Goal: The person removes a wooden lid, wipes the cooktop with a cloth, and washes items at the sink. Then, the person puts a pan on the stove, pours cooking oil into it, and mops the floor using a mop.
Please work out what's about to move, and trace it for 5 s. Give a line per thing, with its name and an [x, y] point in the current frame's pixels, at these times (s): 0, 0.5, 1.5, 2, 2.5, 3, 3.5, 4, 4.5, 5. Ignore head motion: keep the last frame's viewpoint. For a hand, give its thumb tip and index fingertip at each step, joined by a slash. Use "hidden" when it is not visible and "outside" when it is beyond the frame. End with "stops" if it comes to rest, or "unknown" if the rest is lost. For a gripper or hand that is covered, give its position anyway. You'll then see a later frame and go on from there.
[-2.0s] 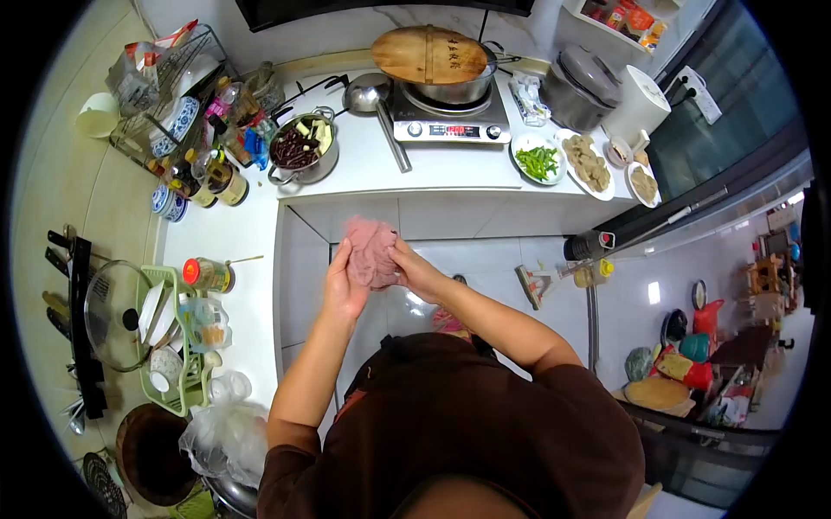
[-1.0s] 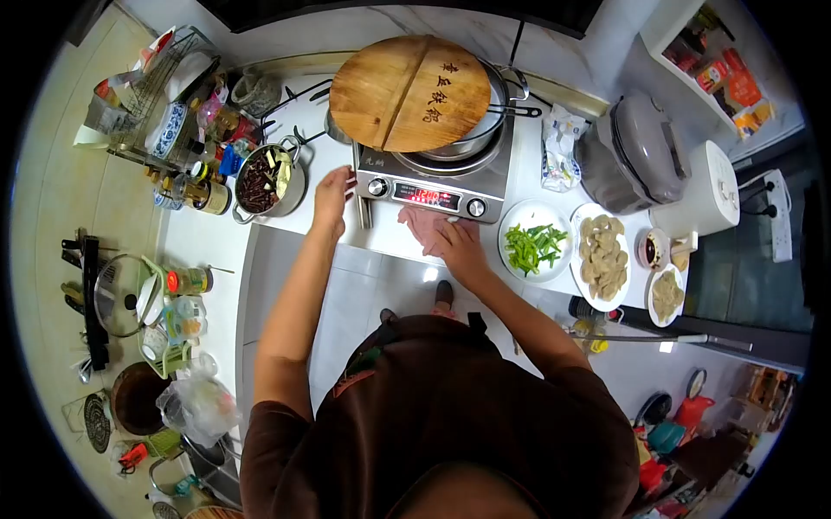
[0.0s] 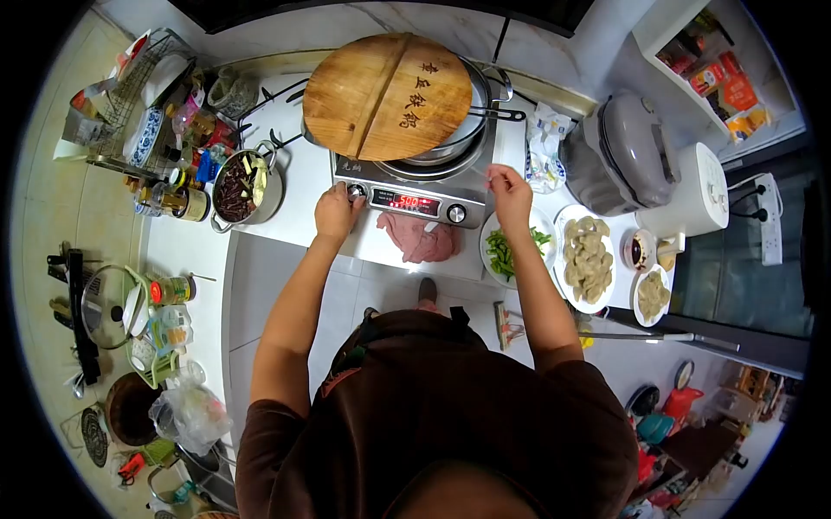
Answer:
pink cloth: [419, 237] [419, 237] [419, 237] [419, 237] [419, 237] [424, 236] [322, 187] [334, 131] [336, 134] [335, 123]
left hand: [360, 199]/[346, 193] [305, 136]/[322, 143] [325, 97]/[334, 104] [314, 94]/[329, 101] [280, 214]/[278, 209] [408, 250]/[411, 234] [288, 187]/[300, 186] [314, 103]/[329, 93] [318, 90]/[328, 86] [319, 86]/[334, 86]
right hand: [494, 175]/[489, 168] [528, 100]/[519, 98] [514, 80]/[509, 83] [512, 77]/[504, 78] [527, 63]/[520, 65] [523, 73]/[516, 72] [526, 88]/[519, 87] [518, 87]/[513, 85] stops

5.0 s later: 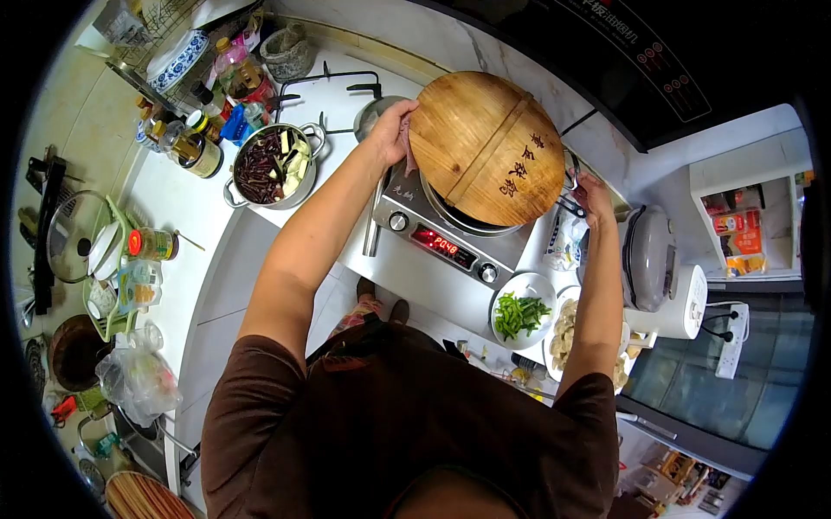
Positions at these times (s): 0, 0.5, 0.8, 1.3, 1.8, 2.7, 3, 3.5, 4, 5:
pink cloth: [408, 143] [415, 120] [400, 137] [404, 152] [400, 144] [244, 326] [199, 380] [190, 412] [189, 404] [182, 393]
round wooden lid: [487, 149] [495, 141] [486, 144] [484, 148] [489, 150] [339, 250] [247, 313] [187, 353] [174, 341] [159, 332]
steel pot with side handles: [491, 179] [490, 170] [486, 175] [486, 180] [493, 173] [372, 236] [281, 289] [206, 338] [196, 326] [176, 321]
left hand: [415, 101]/[429, 109] [428, 89]/[436, 97] [418, 95]/[420, 98] [418, 121]/[430, 127] [411, 127]/[411, 129] [226, 305]/[241, 310] [182, 368]/[193, 357] [164, 401]/[168, 392] [164, 393]/[169, 381] [164, 387]/[168, 390]
right hand: [579, 176]/[574, 173] [578, 172]/[571, 167] [578, 171]/[570, 168] [578, 171]/[572, 168] [583, 171]/[576, 167] [491, 188]/[477, 187] [342, 238]/[335, 240] [205, 289]/[210, 292] [179, 261]/[182, 263] [136, 248]/[132, 236]

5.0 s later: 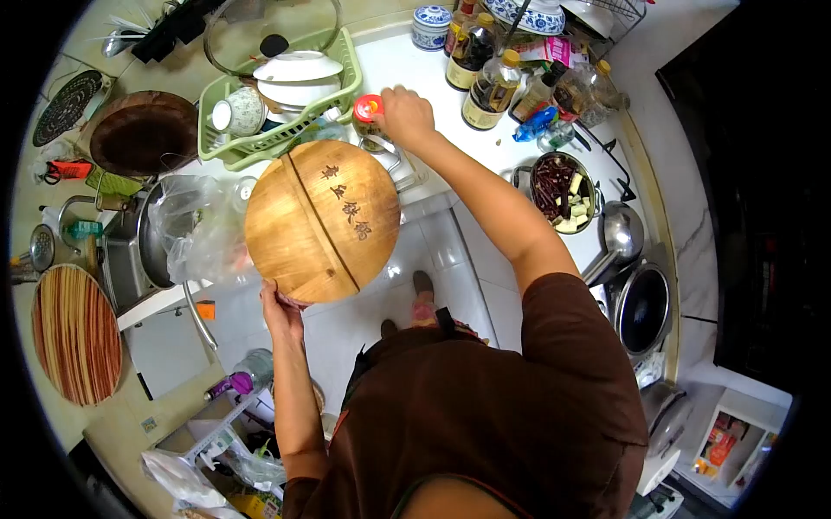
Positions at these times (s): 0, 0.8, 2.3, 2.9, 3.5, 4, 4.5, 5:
pink cloth: [291, 301] [288, 297] [295, 254] [303, 284] [490, 377] [619, 374] [652, 301] [635, 310]
round wooden lid: [322, 222] [321, 221] [338, 180] stops
steel pot with side handles: [338, 221] [335, 217] [349, 183] [365, 187] stops
glass jar with red lid: [370, 114] [421, 65] stops
left hand: [271, 281]/[273, 286] [268, 279]/[271, 276] [275, 222]/[277, 220] [285, 264]/[307, 261] [500, 392]/[502, 374] [638, 365]/[630, 348] [562, 337]/[554, 330] [542, 345]/[537, 341]
right hand: [379, 121]/[381, 103] [369, 72]/[366, 68] [338, 228]/[334, 195] [397, 294]/[405, 277] [490, 374]/[511, 350] [618, 379]/[638, 358] [650, 304]/[659, 292] [632, 317]/[637, 305]

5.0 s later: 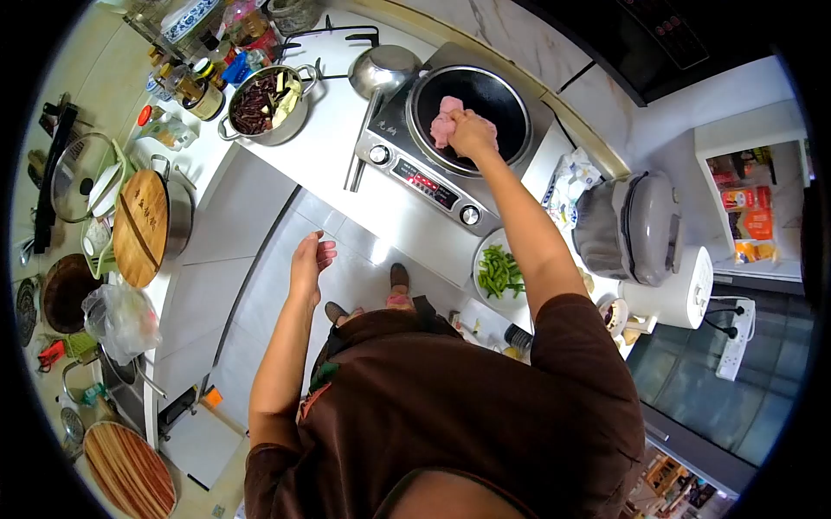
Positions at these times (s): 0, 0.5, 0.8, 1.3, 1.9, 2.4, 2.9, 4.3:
pink cloth: [452, 123] [455, 124] [455, 116] [488, 125] [487, 131] [431, 63] [401, 118] [475, 64]
left hand: [312, 235]/[324, 234] [300, 243]/[311, 242] [306, 245]/[316, 245] [307, 237]/[318, 236] [310, 230]/[319, 229] [296, 254]/[304, 253] [296, 244]/[305, 241] [285, 280]/[292, 276]
right hand: [453, 133]/[452, 117] [465, 114]/[452, 101] [459, 114]/[458, 91] [498, 143]/[484, 127] [504, 145]/[489, 138] [440, 70]/[437, 60] [402, 126]/[394, 119] [456, 56]/[460, 55]

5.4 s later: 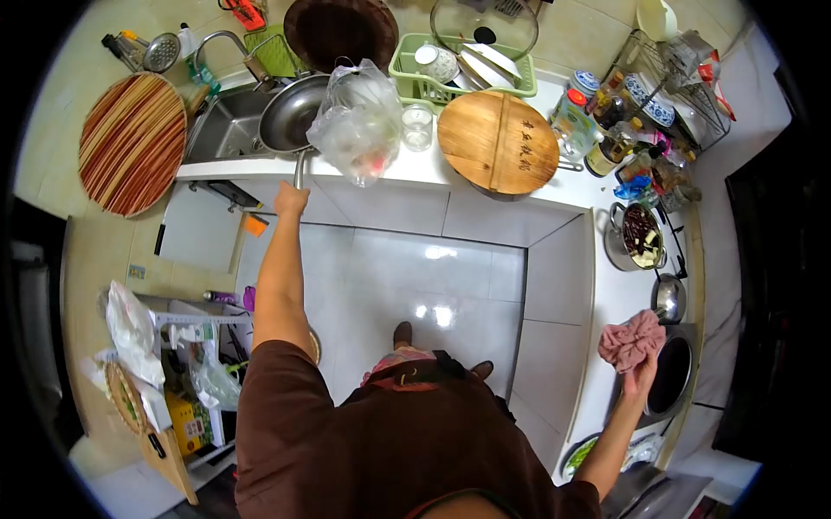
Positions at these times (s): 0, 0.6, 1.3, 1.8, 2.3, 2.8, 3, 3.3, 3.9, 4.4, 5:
pink cloth: [631, 341] [519, 279] [413, 280] [479, 321] [542, 358] [598, 377] [598, 390] [582, 413] [584, 425] [584, 411] [568, 412]
long-handled frying pan: [300, 114] [259, 119] [289, 244] [512, 290] [618, 312] [674, 352] [685, 355] [687, 366] [680, 381] stops
left hand: [306, 190]/[290, 189] [261, 200]/[254, 201] [255, 363]/[248, 360] [352, 396]/[347, 391] [448, 385]/[442, 383] [545, 371]/[544, 366] [578, 372]/[578, 367] [613, 378]/[614, 364] [631, 391]/[634, 377] [640, 381]/[624, 373] [641, 355]/[646, 346]
right hand: [647, 345]/[649, 332] [539, 274]/[532, 262] [435, 270]/[414, 259] [550, 276]/[533, 262] [576, 328]/[571, 325] [612, 383]/[611, 368] [609, 397]/[608, 382] [593, 418]/[595, 404] [593, 430]/[595, 417] [595, 419]/[594, 401] [577, 417]/[574, 404]

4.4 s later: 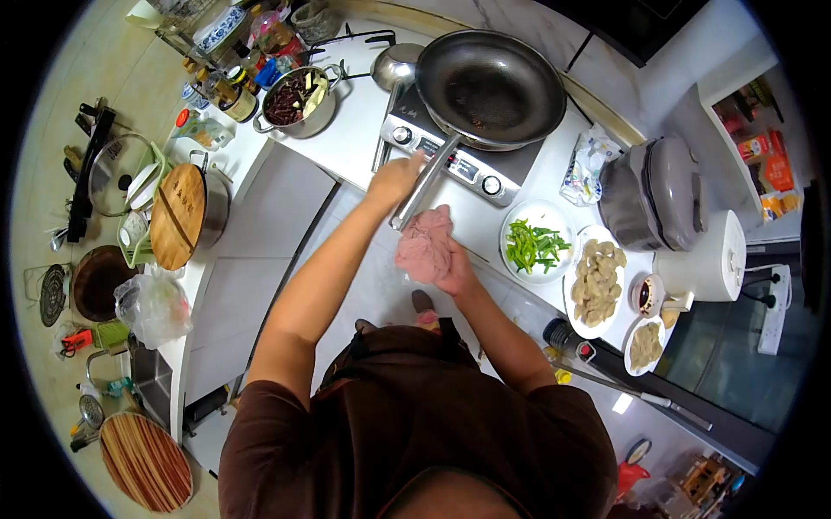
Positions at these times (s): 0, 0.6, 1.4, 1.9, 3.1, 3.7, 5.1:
pink cloth: [425, 245] [428, 258] [416, 258] [405, 264] [265, 309] [197, 322] [152, 350]
translucent plastic bag: [153, 305] [153, 305] [153, 305] [153, 305] [153, 305] [153, 305] [127, 382]
left hand: [422, 159]/[408, 175] [410, 138]/[402, 129] [401, 140]/[409, 131] [406, 140]/[406, 140] [167, 343]/[145, 348] [139, 313]/[115, 305] [112, 394]/[111, 390]
right hand: [446, 234]/[423, 226] [444, 249]/[424, 246] [430, 248]/[409, 244] [417, 247]/[399, 247] [256, 292]/[253, 298] [191, 309]/[191, 314] [160, 355]/[152, 352]

